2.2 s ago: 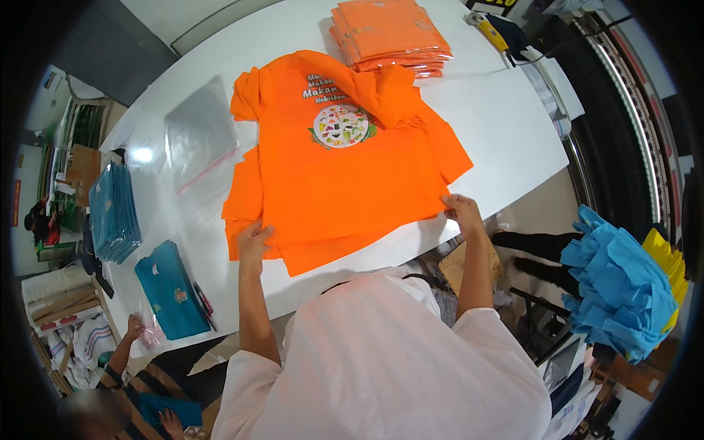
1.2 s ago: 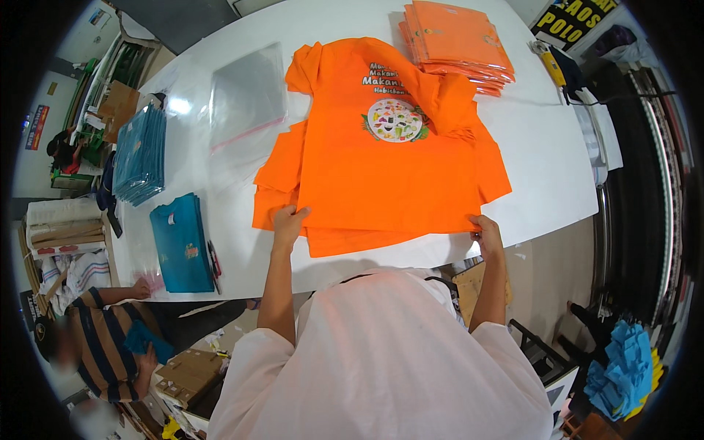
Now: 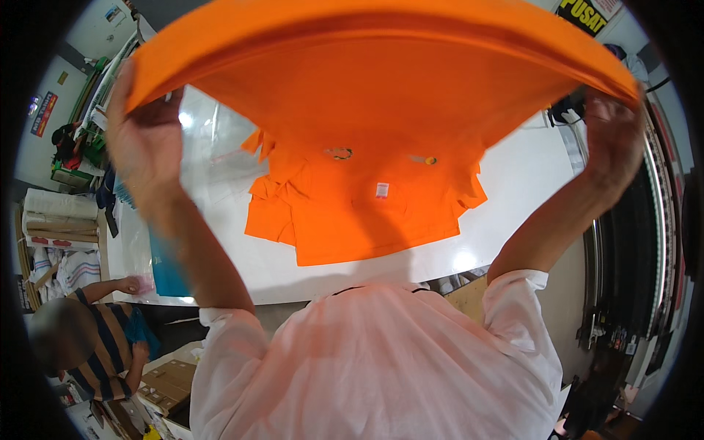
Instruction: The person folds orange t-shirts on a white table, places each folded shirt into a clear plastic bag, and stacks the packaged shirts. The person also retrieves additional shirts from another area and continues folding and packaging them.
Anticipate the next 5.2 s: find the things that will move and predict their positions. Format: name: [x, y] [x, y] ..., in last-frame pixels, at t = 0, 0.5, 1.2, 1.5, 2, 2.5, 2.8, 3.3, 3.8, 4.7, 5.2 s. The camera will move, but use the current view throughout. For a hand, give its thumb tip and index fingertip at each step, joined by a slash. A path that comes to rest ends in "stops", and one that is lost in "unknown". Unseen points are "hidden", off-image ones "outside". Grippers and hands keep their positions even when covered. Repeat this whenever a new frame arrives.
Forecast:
stack of orange t-shirts: [374, 88] [367, 139] [373, 166] [369, 173] stops
left hand: [134, 65]/[147, 53] [168, 23]/[173, 22] [288, 234]/[280, 229] [302, 244]/[297, 244] [307, 242]/[305, 246] [304, 244]/[300, 253] [304, 243]/[301, 251] [310, 249]/[303, 251] [299, 243]/[295, 235] [309, 248]/[305, 246] [304, 245]/[300, 241]
right hand: [629, 91]/[620, 74] [544, 4]/[530, 1] [471, 199]/[468, 198] [455, 217]/[456, 220] [451, 214]/[456, 218] [459, 195]/[457, 196] [446, 156]/[443, 157] [459, 179]/[457, 177] [466, 187]/[462, 186] [461, 202]/[456, 205] [461, 213]/[457, 214]

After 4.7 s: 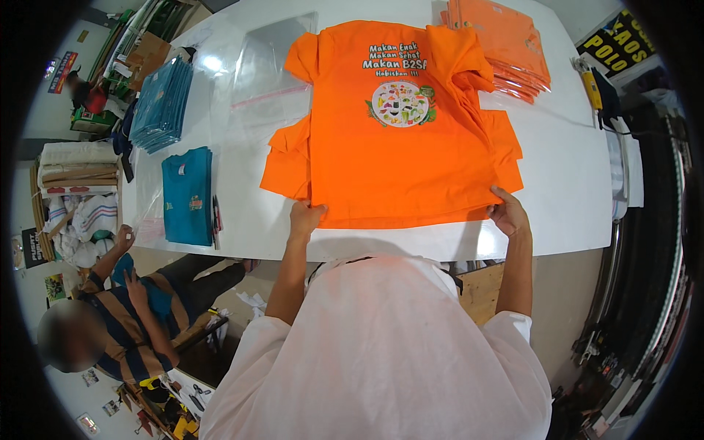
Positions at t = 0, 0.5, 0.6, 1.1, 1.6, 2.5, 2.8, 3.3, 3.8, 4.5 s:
stack of orange t-shirts: [398, 130] [399, 131] [401, 129] [406, 73] [406, 38] [394, 34] [402, 132] stops
orange printed t-shirt: [402, 215] [402, 215] [402, 215] [402, 215] [402, 215] [402, 215] [402, 215] [398, 191] stops
left hand: [324, 206]/[321, 204] [319, 203]/[316, 198] [318, 200]/[315, 197] [264, 68]/[271, 66] unknown
right hand: [494, 185]/[488, 187] [492, 196]/[487, 196] [492, 195]/[489, 194] [530, 72]/[522, 73] unknown

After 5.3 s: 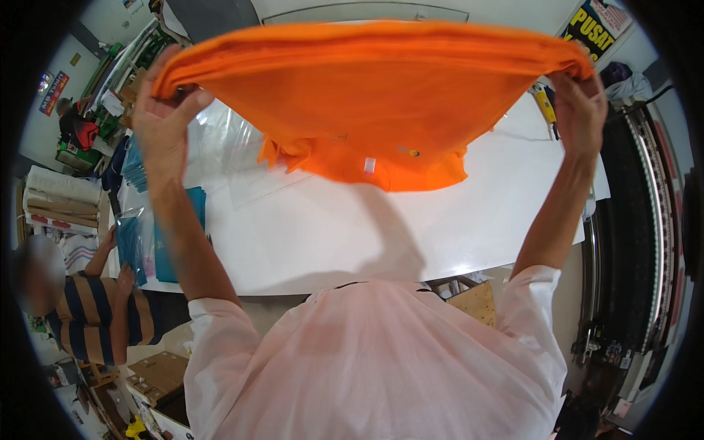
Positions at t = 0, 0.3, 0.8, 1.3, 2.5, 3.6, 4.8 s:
stack of orange t-shirts: [372, 99] [330, 99] [212, 181] [146, 144] [378, 202] stops
pile of clear plastic bags: [269, 105] [269, 105] [269, 105] [269, 105] [269, 105] [250, 97] [258, 99]
left hand: [194, 79]/[185, 54] [116, 80]/[111, 71] [46, 196]/[45, 177] unknown
right hand: [560, 69]/[561, 43] [605, 25]/[594, 6] outside outside [475, 148]/[482, 135] [408, 228]/[422, 215] [380, 228]/[389, 210]

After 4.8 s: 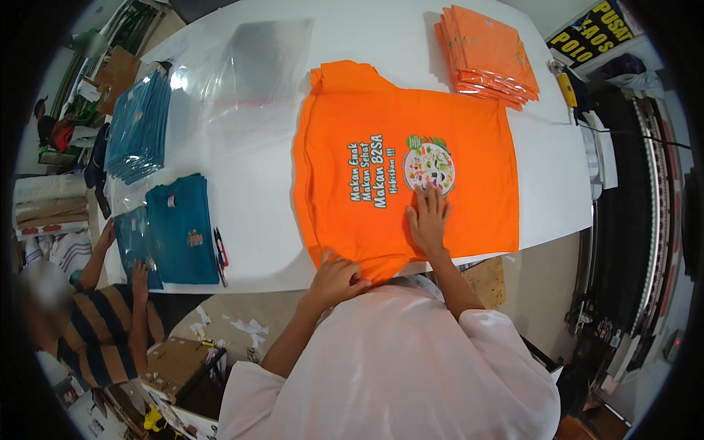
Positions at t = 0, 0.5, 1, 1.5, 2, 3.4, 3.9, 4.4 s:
left hand: [369, 283]/[355, 278] [333, 269]/[326, 269] [309, 252]/[303, 256] [349, 312]/[348, 295] [309, 197]/[302, 191] [320, 238]/[312, 229] [317, 222]/[317, 223] [330, 240]/[321, 234]
right hand: [409, 209]/[418, 189] [420, 283]/[411, 280] [505, 240]/[507, 242] [515, 248]/[513, 241] [514, 195]/[514, 181] [401, 234]/[399, 228] [385, 236]/[374, 229] [444, 255]/[435, 249]

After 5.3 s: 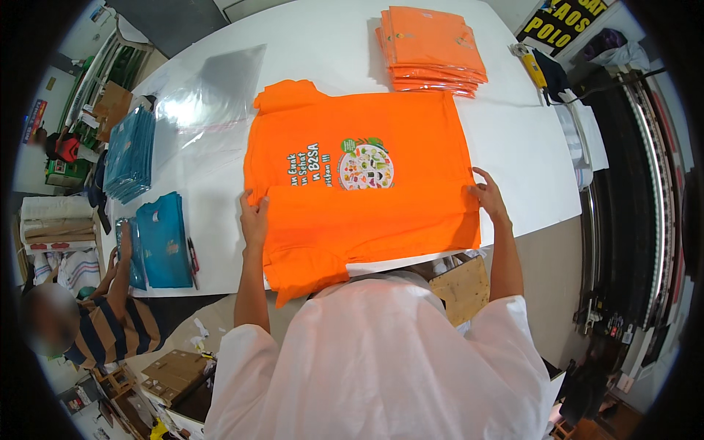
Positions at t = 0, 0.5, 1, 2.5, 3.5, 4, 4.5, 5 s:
orange printed t-shirt: [357, 163] [358, 163] [355, 173] [340, 180] [350, 173] [345, 178] [352, 172] [340, 165]
left hand: [263, 202]/[253, 196] [261, 217]/[252, 205] [262, 240]/[249, 223] [324, 234]/[295, 216] [316, 205]/[299, 184] [319, 210]/[300, 184] [320, 203]/[299, 181] [328, 217]/[295, 202]
right hand: [469, 188]/[470, 171] [470, 197]/[463, 185] [474, 205]/[468, 192] [297, 180]/[300, 174] [451, 228]/[456, 225] [312, 197]/[312, 192] [476, 207]/[490, 196] [340, 159]/[346, 143]

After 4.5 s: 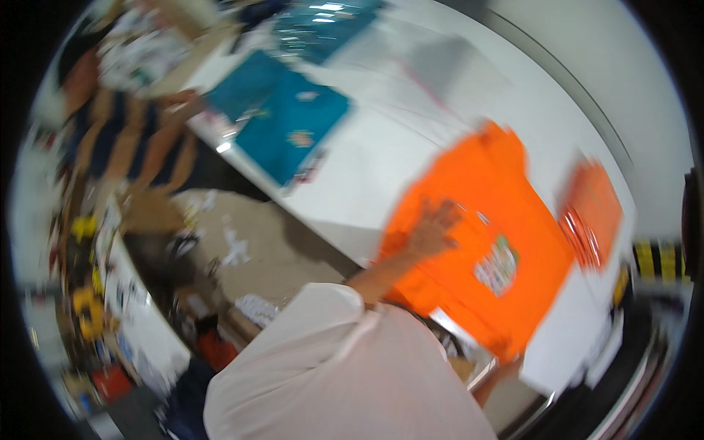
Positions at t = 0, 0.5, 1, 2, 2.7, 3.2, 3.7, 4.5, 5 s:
left hand: [458, 245]/[461, 215] [453, 260]/[446, 226] [448, 269]/[437, 230] [391, 235]/[388, 211] [403, 219]/[401, 204] [403, 219]/[402, 204] [412, 228]/[410, 209] [420, 234]/[415, 207] [433, 211]/[435, 190]
right hand: [514, 337]/[527, 339] [490, 227]/[499, 219] [475, 218]/[480, 216] [509, 326]/[512, 314] [523, 335]/[532, 331] [524, 332]/[527, 328] [514, 328]/[525, 326] [510, 321]/[526, 324] [524, 303]/[536, 298]

